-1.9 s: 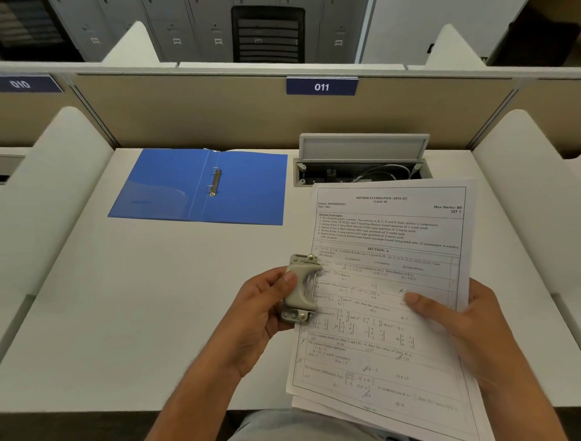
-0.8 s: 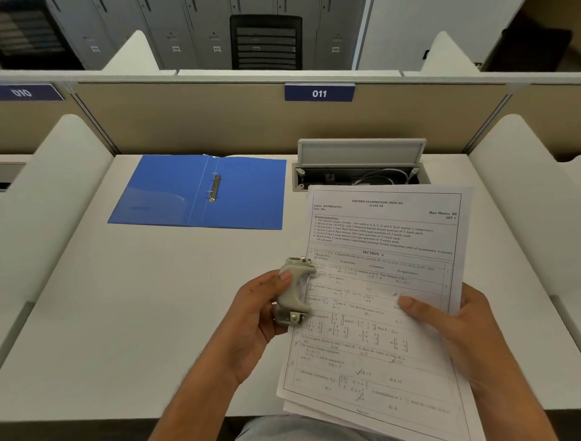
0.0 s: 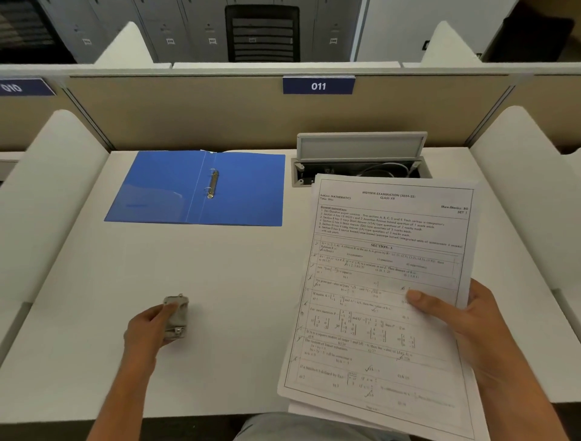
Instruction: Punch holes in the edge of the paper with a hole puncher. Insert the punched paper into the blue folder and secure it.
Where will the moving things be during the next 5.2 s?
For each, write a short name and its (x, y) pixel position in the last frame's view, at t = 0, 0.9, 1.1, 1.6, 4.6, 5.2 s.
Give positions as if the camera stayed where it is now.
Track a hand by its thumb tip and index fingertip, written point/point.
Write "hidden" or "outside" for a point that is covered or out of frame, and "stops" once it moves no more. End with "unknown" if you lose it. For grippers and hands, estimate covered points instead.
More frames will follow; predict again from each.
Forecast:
stack of printed paper sheets: (386, 302) (374, 275) (373, 271) (367, 278) (450, 293) (431, 304)
blue ring binder folder: (201, 187) (201, 187) (201, 187) (201, 187) (330, 274) (343, 313)
left hand: (177, 305)/(173, 306) (173, 293)/(163, 292) (235, 268)/(252, 276) (280, 299)/(291, 308) (377, 318)/(367, 307) (352, 328)/(353, 327)
right hand: (411, 297)/(410, 271) (395, 279)/(393, 251) (393, 278)/(392, 250) (390, 289)/(392, 257) (466, 293)/(472, 279) (449, 299)/(452, 283)

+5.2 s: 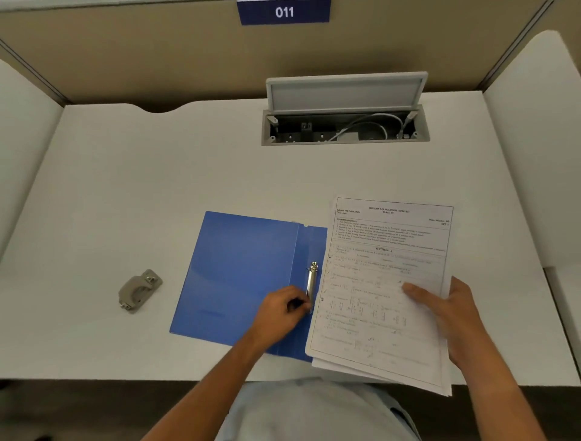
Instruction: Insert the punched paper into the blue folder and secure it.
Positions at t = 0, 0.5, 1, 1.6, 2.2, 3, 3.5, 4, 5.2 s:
stack of printed paper sheets: (385, 289) (373, 295) (359, 293) (361, 293) (360, 295) (363, 296) (361, 299) (362, 301) (356, 297)
left hand: (307, 305)/(308, 304) (312, 309)/(315, 307) (312, 305)/(308, 300) (314, 311)/(304, 303) (309, 274)/(303, 267) (314, 309)/(307, 303) (317, 311)/(312, 308) (312, 311)/(309, 309) (316, 311)/(313, 305)
right hand: (404, 286)/(412, 267) (391, 291)/(398, 274) (376, 285)/(383, 268) (376, 286)/(384, 269) (375, 286)/(383, 268) (383, 290)/(390, 273) (383, 294)/(390, 278) (385, 296)/(391, 277) (386, 312)/(404, 291)

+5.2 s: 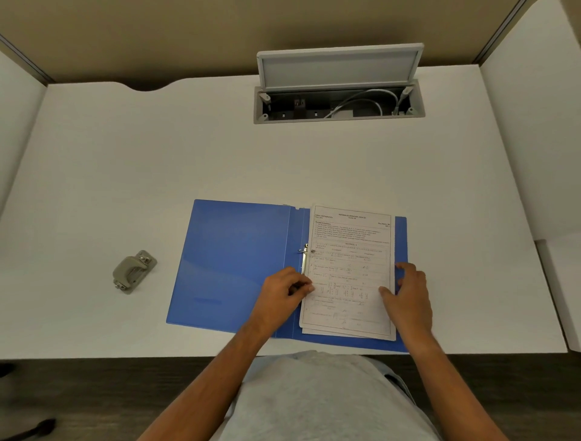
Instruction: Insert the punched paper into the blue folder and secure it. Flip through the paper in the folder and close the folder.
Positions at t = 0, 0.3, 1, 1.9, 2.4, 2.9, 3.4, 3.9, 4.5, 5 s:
stack of printed paper sheets: (350, 272) (350, 271) (350, 271) (350, 271) (356, 265) (355, 260) (352, 261) (308, 269) (295, 264) (315, 259)
left hand: (310, 287)/(308, 281) (297, 286)/(295, 282) (295, 283)/(297, 282) (290, 289)/(281, 263) (285, 298)/(269, 258) (243, 296)/(220, 249) (220, 316)/(202, 259) stops
right hand: (380, 287)/(397, 266) (356, 287)/(356, 265) (315, 288)/(311, 286) (359, 280)/(363, 269) (391, 290)/(400, 288) (396, 281)/(399, 282) (399, 283)/(407, 286) (257, 289)/(263, 286) (292, 260)/(293, 263) (384, 294)/(402, 294)

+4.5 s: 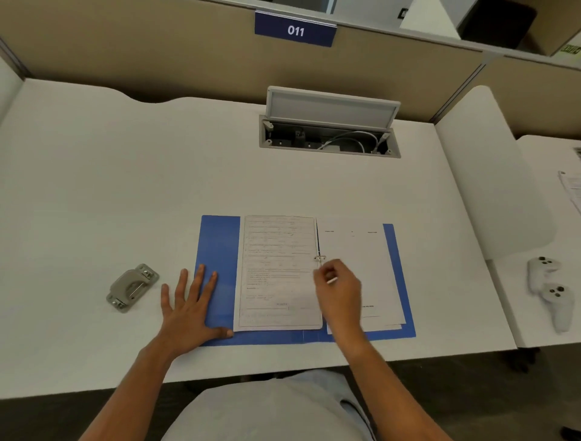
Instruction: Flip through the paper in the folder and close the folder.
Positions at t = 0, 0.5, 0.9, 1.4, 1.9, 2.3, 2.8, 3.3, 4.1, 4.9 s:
stack of printed paper sheets: (320, 275) (318, 274) (325, 273) (320, 276) (316, 277) (316, 277) (318, 277) (286, 274) (283, 275) (289, 275)
left hand: (235, 331)/(213, 273) (235, 332)/(212, 274) (236, 332)/(213, 273) (236, 332)/(212, 273) (236, 332)/(213, 274) (236, 332)/(213, 273) (236, 333)/(213, 274) (236, 332)/(213, 273) (235, 332)/(212, 274) (231, 297)/(217, 280)
right hand: (317, 271)/(319, 274) (384, 304)/(398, 304) (364, 281)/(369, 292) (273, 299)/(272, 306) (382, 301)/(400, 298) (386, 315)/(402, 315) (393, 309)/(396, 313) (270, 317)/(277, 321) (322, 296)/(319, 305) (352, 291)/(347, 302)

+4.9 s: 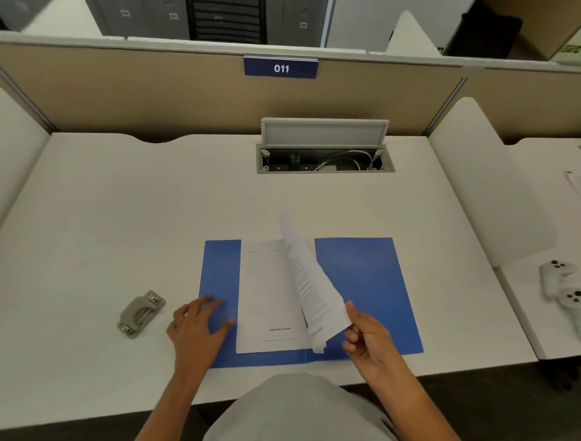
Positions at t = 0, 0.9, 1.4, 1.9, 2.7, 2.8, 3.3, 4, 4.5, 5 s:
stack of printed paper sheets: (289, 294) (323, 294) (357, 291) (354, 289) (356, 291) (356, 291) (356, 291) hidden hidden hidden
blue ring binder folder: (307, 300) (307, 300) (307, 300) (307, 300) (307, 300) (307, 300) (309, 294) (342, 293) (303, 287) (235, 232)
left hand: (232, 319)/(219, 302) (282, 289)/(279, 291) (344, 273)/(349, 277) (334, 306)/(332, 303) (240, 328)/(204, 331) (234, 326)/(201, 334) (195, 300)/(213, 307) (340, 312)/(314, 276) (298, 313)/(275, 277) (222, 248)/(202, 217)
right hand: (346, 306)/(343, 317) (407, 325)/(411, 338) (411, 323)/(413, 331) (407, 307)/(411, 308) (406, 302)/(417, 293) (408, 296)/(416, 291) (412, 298)/(409, 304) (402, 291)/(394, 295) (320, 336)/(329, 291) (255, 277)/(256, 231)

